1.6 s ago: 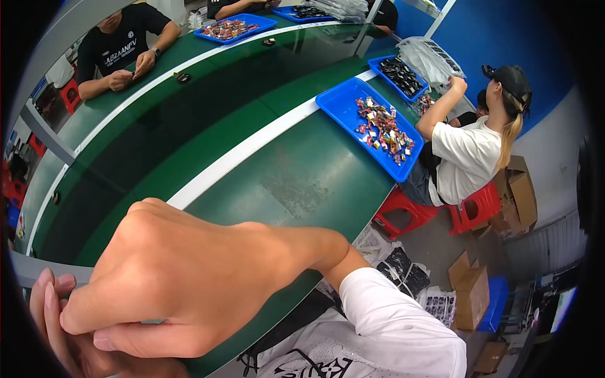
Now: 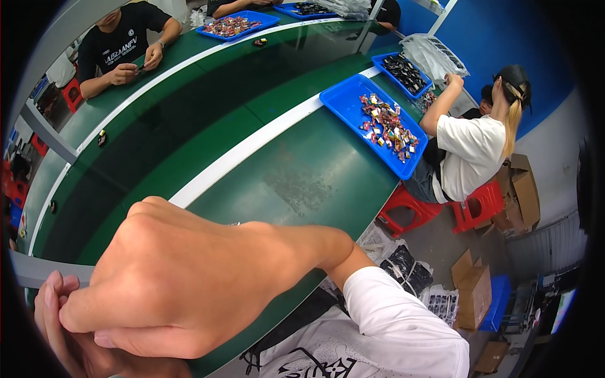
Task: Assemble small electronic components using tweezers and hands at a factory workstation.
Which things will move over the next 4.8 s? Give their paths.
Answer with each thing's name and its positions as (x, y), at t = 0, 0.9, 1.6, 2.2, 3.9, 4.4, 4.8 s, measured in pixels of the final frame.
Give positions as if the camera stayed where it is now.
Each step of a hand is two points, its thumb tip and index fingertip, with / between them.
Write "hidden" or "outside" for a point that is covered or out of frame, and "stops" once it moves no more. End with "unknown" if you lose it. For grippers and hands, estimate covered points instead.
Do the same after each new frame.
left hand: (64, 301)/(44, 286) (63, 300)/(43, 283) (59, 298)/(43, 280) (68, 294)/(43, 277) (65, 284)/(56, 274) (67, 292)/(52, 276) (91, 302)/(69, 273)
right hand: (126, 329)/(110, 318) (125, 331)/(114, 322) (125, 327)/(110, 317) (127, 328)/(108, 315) (123, 322)/(114, 307) (121, 320)/(114, 307) (117, 304)/(128, 300)

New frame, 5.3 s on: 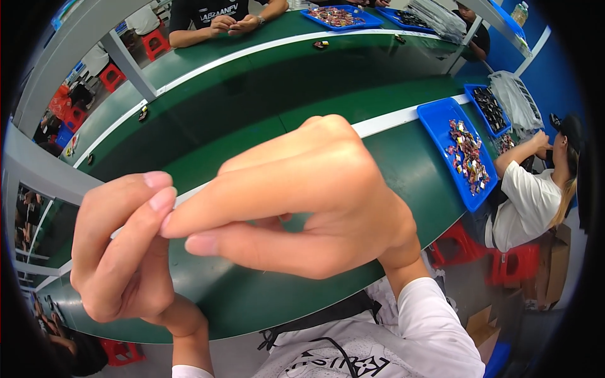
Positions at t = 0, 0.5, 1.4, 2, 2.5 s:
left hand: (172, 216)/(165, 190) (194, 204)/(184, 193) (167, 191)/(157, 181) (138, 208)/(123, 198) (143, 221)/(125, 211)
right hand: (215, 229)/(208, 226) (244, 216)/(202, 209) (218, 205)/(177, 190) (201, 234)/(181, 250) (207, 252)/(192, 267)

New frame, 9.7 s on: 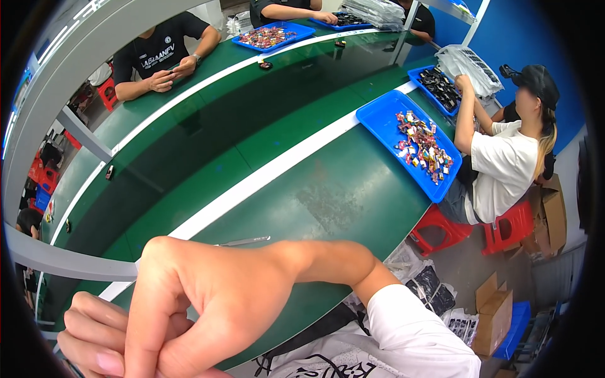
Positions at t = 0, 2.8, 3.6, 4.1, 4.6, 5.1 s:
left hand: outside (113, 357)/(96, 349) (127, 367)/(102, 355) (122, 360)/(98, 353) (117, 356)/(114, 356) (106, 300)/(97, 305)
right hand: (175, 368)/outside (152, 335)/(132, 362) (154, 328)/(145, 359) (154, 323)/(140, 348) (162, 323)/(149, 345) (178, 305)/(133, 286)

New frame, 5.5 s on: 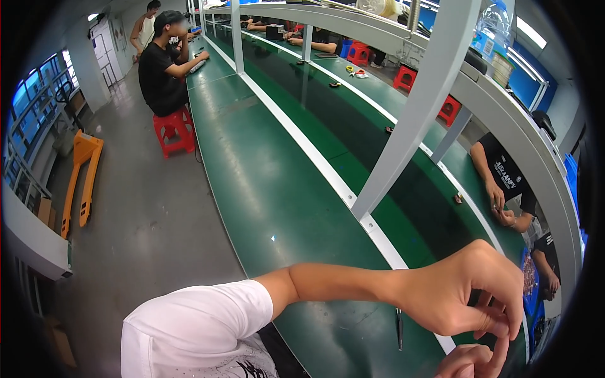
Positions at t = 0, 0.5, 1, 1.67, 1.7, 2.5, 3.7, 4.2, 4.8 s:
left hand: (496, 331)/(499, 333) (479, 355)/(490, 350) (479, 334)/(487, 343) outside outside outside outside outside outside
right hand: (465, 371)/(513, 319) (480, 372)/(499, 349) (491, 367)/(510, 336) (497, 373)/(503, 347) (496, 372)/(502, 346) (482, 365)/(481, 347) (483, 367)/(480, 349) (480, 366)/(479, 348) (477, 365)/(476, 347)

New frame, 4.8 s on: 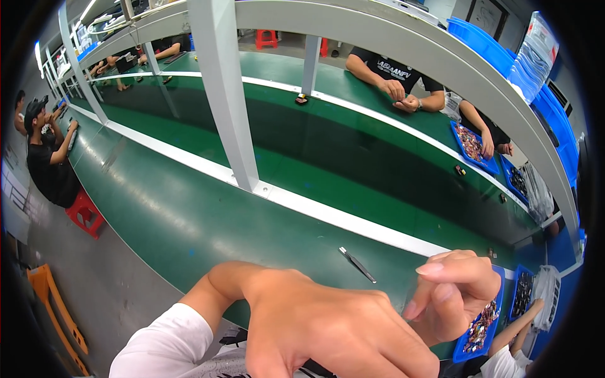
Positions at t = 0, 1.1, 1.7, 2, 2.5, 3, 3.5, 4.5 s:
right hand: (437, 290)/(420, 270) (393, 277)/(386, 263) (397, 274)/(389, 262) (399, 273)/(392, 260) (398, 275)/(395, 263) (402, 270)/(399, 258) (398, 272)/(399, 261) (394, 275)/(391, 258)

